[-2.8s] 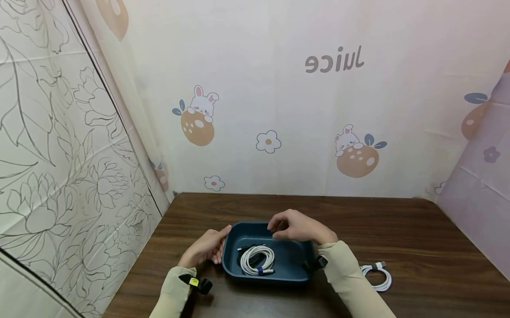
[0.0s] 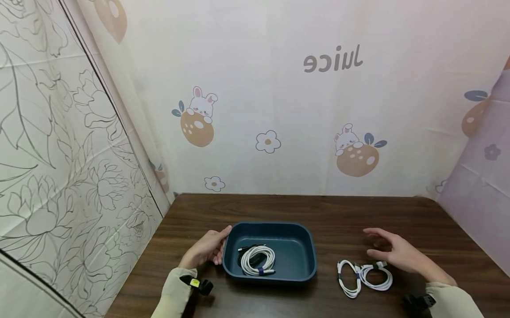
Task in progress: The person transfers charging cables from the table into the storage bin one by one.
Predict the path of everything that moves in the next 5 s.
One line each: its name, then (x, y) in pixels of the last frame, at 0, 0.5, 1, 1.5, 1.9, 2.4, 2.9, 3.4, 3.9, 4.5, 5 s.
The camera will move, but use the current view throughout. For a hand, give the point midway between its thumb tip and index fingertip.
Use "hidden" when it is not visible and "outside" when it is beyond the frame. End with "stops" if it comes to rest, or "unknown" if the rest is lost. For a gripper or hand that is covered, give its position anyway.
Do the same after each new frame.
white coiled cable with black tie: (376, 277) (376, 277) (376, 277) (374, 275) (374, 274) (374, 273) (372, 270) (371, 261) (361, 249) (339, 235) (320, 226)
right hand: (374, 242) (379, 256) (384, 264) (384, 268) (383, 267) (384, 265) (383, 263) (381, 254) (371, 242) (349, 229) (332, 220)

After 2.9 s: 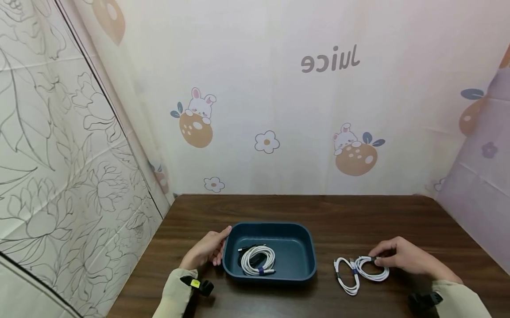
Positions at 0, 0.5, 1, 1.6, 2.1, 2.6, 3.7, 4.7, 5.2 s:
white coiled cable with black tie: (372, 269) (370, 259) (361, 247) (339, 234) (320, 226) (305, 223) (278, 229) (264, 239) (256, 244)
right hand: (383, 261) (380, 252) (370, 241) (348, 228) (331, 219) (317, 217) (289, 222) (274, 233) (267, 237)

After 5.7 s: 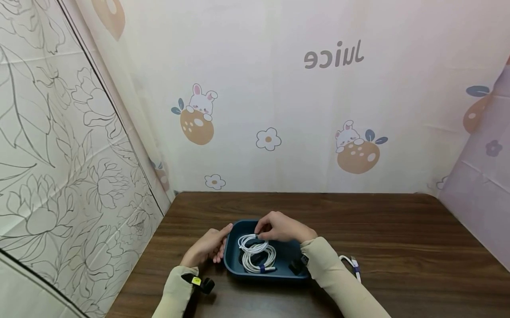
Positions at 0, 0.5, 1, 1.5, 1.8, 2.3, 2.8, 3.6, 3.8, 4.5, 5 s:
right hand: (265, 238) (265, 240) (266, 242) (267, 239) (268, 237) (275, 230) (297, 223) (328, 219) (335, 222) (346, 238) (347, 248)

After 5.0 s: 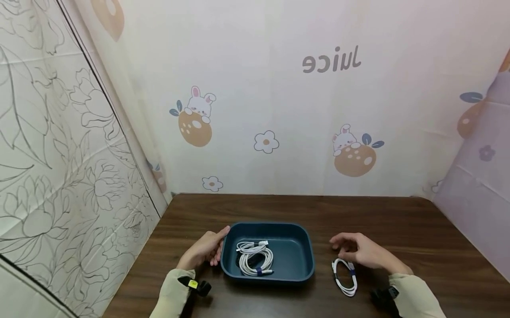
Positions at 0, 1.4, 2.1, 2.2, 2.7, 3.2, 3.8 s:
white coiled cable with blue tie: (344, 276) (343, 274) (343, 277) (342, 277) (340, 277) (340, 275) (337, 266)
right hand: (344, 251) (348, 262) (348, 263) (348, 263) (347, 262) (348, 259) (347, 249)

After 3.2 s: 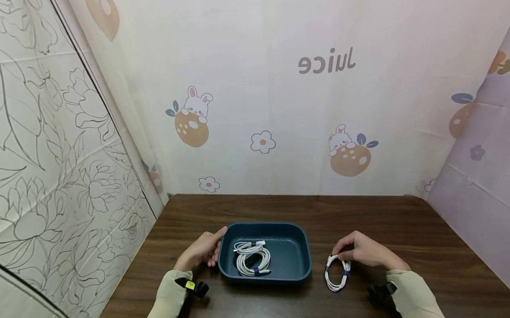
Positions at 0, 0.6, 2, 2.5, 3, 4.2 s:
white coiled cable with blue tie: (337, 273) (336, 262) (291, 239) (274, 241) (265, 247) (262, 256)
right hand: (345, 258) (344, 247) (300, 224) (283, 228) (275, 234) (276, 242)

